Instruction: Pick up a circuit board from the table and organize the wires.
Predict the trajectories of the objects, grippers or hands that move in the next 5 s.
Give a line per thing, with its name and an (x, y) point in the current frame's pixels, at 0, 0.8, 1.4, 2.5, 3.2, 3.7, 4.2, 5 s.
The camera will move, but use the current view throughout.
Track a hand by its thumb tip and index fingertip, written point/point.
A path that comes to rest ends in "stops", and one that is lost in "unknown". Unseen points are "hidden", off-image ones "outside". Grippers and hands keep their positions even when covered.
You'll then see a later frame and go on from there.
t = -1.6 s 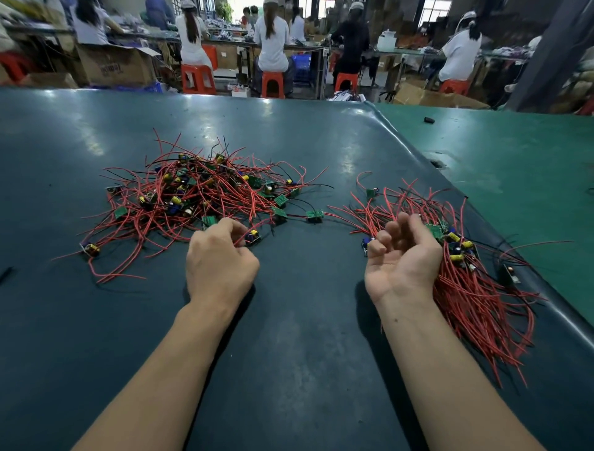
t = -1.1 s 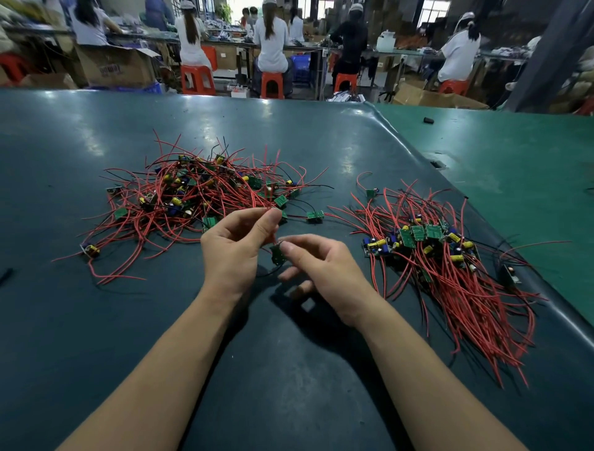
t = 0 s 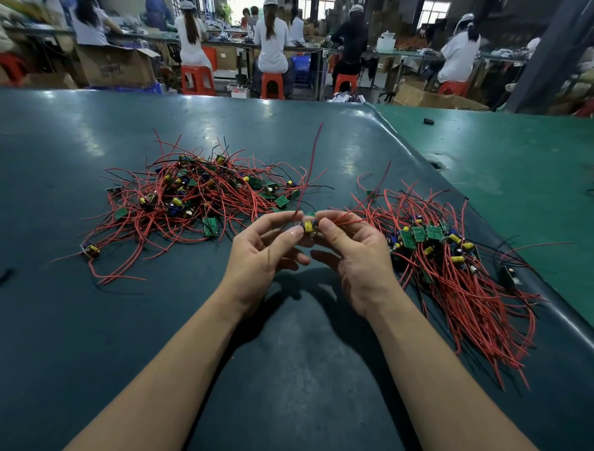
small circuit board with red wires: (309, 226) (312, 238) (290, 223) (295, 264) (294, 265) (290, 276) (290, 266) (290, 269)
left hand: (302, 233)/(303, 218) (302, 237)/(293, 237) (272, 211)/(282, 214) (312, 247)/(309, 264) (309, 247)/(314, 265) (312, 268)/(309, 280) (303, 248)/(308, 269) (317, 260)/(313, 273)
right hand: (317, 223)/(316, 217) (320, 226)/(316, 232) (321, 221)/(311, 224) (308, 230)/(287, 240) (310, 227)/(307, 235) (355, 211)/(350, 215) (311, 234)/(301, 239) (357, 210)/(352, 213)

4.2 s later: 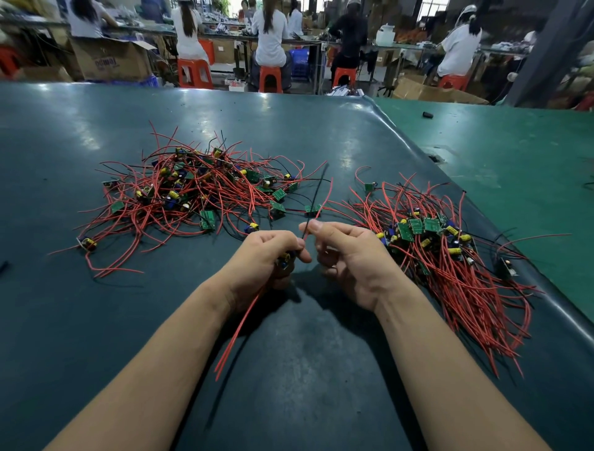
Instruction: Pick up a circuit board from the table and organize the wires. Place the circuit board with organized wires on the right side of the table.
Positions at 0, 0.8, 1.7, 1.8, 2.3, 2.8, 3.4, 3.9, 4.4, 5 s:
small circuit board with red wires: (287, 259) (287, 261) (307, 222) (310, 222) (298, 224) (279, 205) (424, 226) (409, 226) stops
small circuit board with red wires: (251, 228) (251, 228) hidden hidden hidden hidden hidden (260, 221) (310, 221) (311, 215)
left hand: (300, 241)/(305, 261) (314, 251)/(310, 265) (311, 238)/(301, 217) (311, 237)/(301, 220) (299, 236)/(293, 222) (272, 205)/(273, 204) (268, 212)/(266, 227) (263, 221)/(259, 211) (300, 227)/(297, 222) (276, 208)/(280, 214)
right hand: (308, 226)/(298, 232) (355, 203)/(349, 205) (316, 212)/(315, 216) (317, 211)/(318, 216) (373, 204)/(364, 210) (346, 192)/(330, 201) (413, 201)/(380, 213) (374, 208)/(352, 219) (315, 210)/(313, 212) (322, 210)/(323, 211)

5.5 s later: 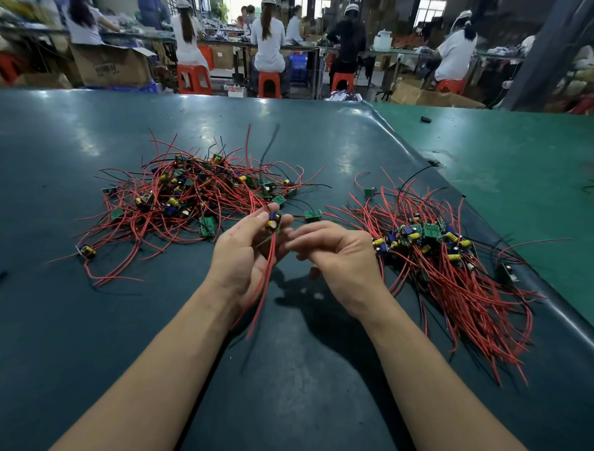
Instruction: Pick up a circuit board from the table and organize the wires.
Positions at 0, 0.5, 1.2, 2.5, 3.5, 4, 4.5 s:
small circuit board with red wires: (273, 221) (312, 249) (309, 257) (316, 272) (316, 266) (275, 209) (299, 217)
left hand: (267, 212)/(278, 205) (310, 241)/(312, 245) (311, 247)/(307, 254) (320, 261)/(313, 270) (320, 256)/(311, 264) (275, 217)/(276, 204) (293, 228)/(298, 213)
right hand: (298, 245)/(287, 236) (312, 225)/(304, 230) (331, 216)/(322, 223) (376, 209)/(366, 209) (364, 204)/(354, 212) (357, 197)/(343, 218) (312, 217)/(300, 228)

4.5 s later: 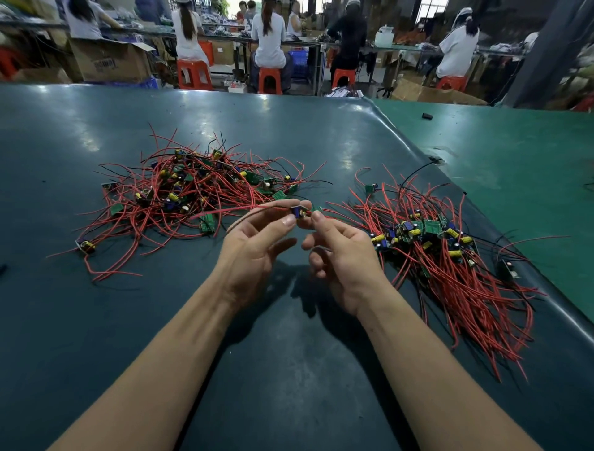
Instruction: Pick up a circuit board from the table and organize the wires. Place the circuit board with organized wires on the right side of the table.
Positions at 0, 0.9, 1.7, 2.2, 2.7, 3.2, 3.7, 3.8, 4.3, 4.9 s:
small circuit board with red wires: (299, 212) (306, 215) (303, 231) (302, 238) (268, 207) (300, 222) (423, 221) (412, 224) stops
left hand: (293, 223)/(298, 208) (295, 215)/(305, 213) (313, 240)/(307, 232) (308, 245)/(305, 238) (270, 212)/(274, 219) (295, 212)/(299, 242) (288, 217)/(288, 246) (283, 219)/(282, 249) (283, 225)/(278, 251) (235, 234)/(218, 219)
right hand: (312, 212)/(300, 223) (322, 211)/(314, 210) (363, 200)/(362, 202) (374, 200)/(372, 195) (341, 212)/(340, 209) (298, 226)/(294, 243) (400, 205)/(374, 216) (381, 208)/(357, 220) (325, 227)/(316, 241) (319, 231)/(312, 246)

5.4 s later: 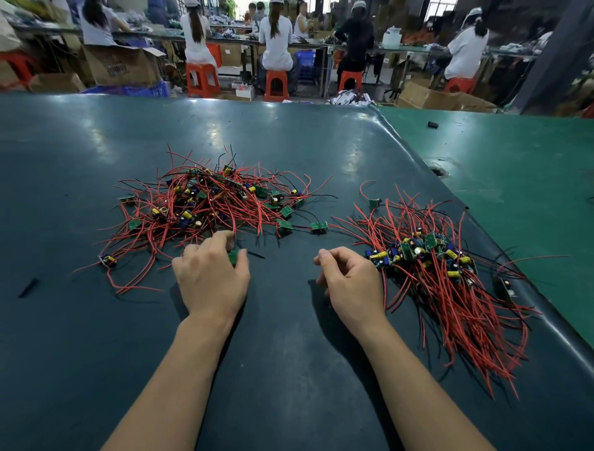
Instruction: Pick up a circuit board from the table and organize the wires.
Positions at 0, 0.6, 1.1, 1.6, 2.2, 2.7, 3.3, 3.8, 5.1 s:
small circuit board with red wires: (234, 257) (322, 252) (303, 249) (297, 256) (297, 254) (298, 254) (295, 252) (293, 252) (251, 226)
left hand: (242, 250)/(230, 236) (321, 265)/(312, 261) (289, 244)/(298, 243) (306, 265)/(300, 249) (304, 265)/(298, 251) (306, 264)/(299, 253) (304, 262)/(296, 249) (299, 263)/(293, 249) (256, 232)/(254, 221)
right hand: (321, 250)/(315, 266) (333, 240)/(330, 250) (329, 241)/(318, 247) (322, 245)/(313, 254) (323, 242)/(315, 254) (372, 229)/(363, 234) (322, 240)/(310, 251) (378, 225)/(366, 230) (381, 223)/(366, 232)

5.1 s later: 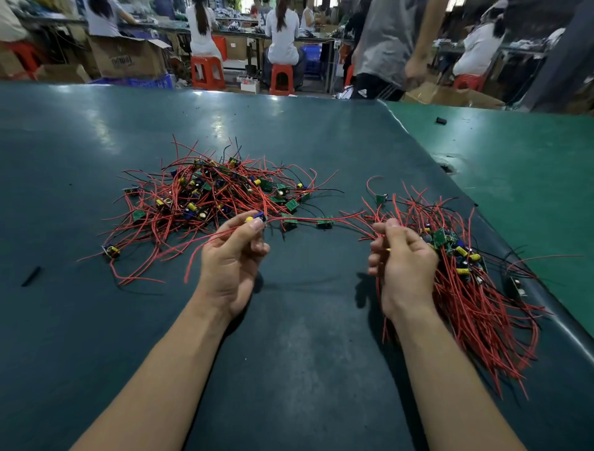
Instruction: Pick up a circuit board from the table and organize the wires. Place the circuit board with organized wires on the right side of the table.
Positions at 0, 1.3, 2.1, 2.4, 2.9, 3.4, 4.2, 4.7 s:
small circuit board with red wires: (256, 219) (310, 273) (308, 284) (306, 285) (311, 276) (310, 277) (293, 236) (341, 218)
left hand: (261, 225)/(259, 213) (320, 260)/(327, 278) (326, 272)/(331, 292) (323, 274)/(328, 291) (313, 263)/(323, 276) (315, 262)/(326, 279) (295, 235)/(306, 226) (284, 221)/(304, 228)
right hand: (389, 219)/(373, 228) (328, 229)/(315, 246) (352, 240)/(347, 225) (364, 224)/(350, 222) (334, 236)/(317, 238) (314, 252)/(307, 261) (294, 256)/(294, 236) (345, 223)/(338, 233)

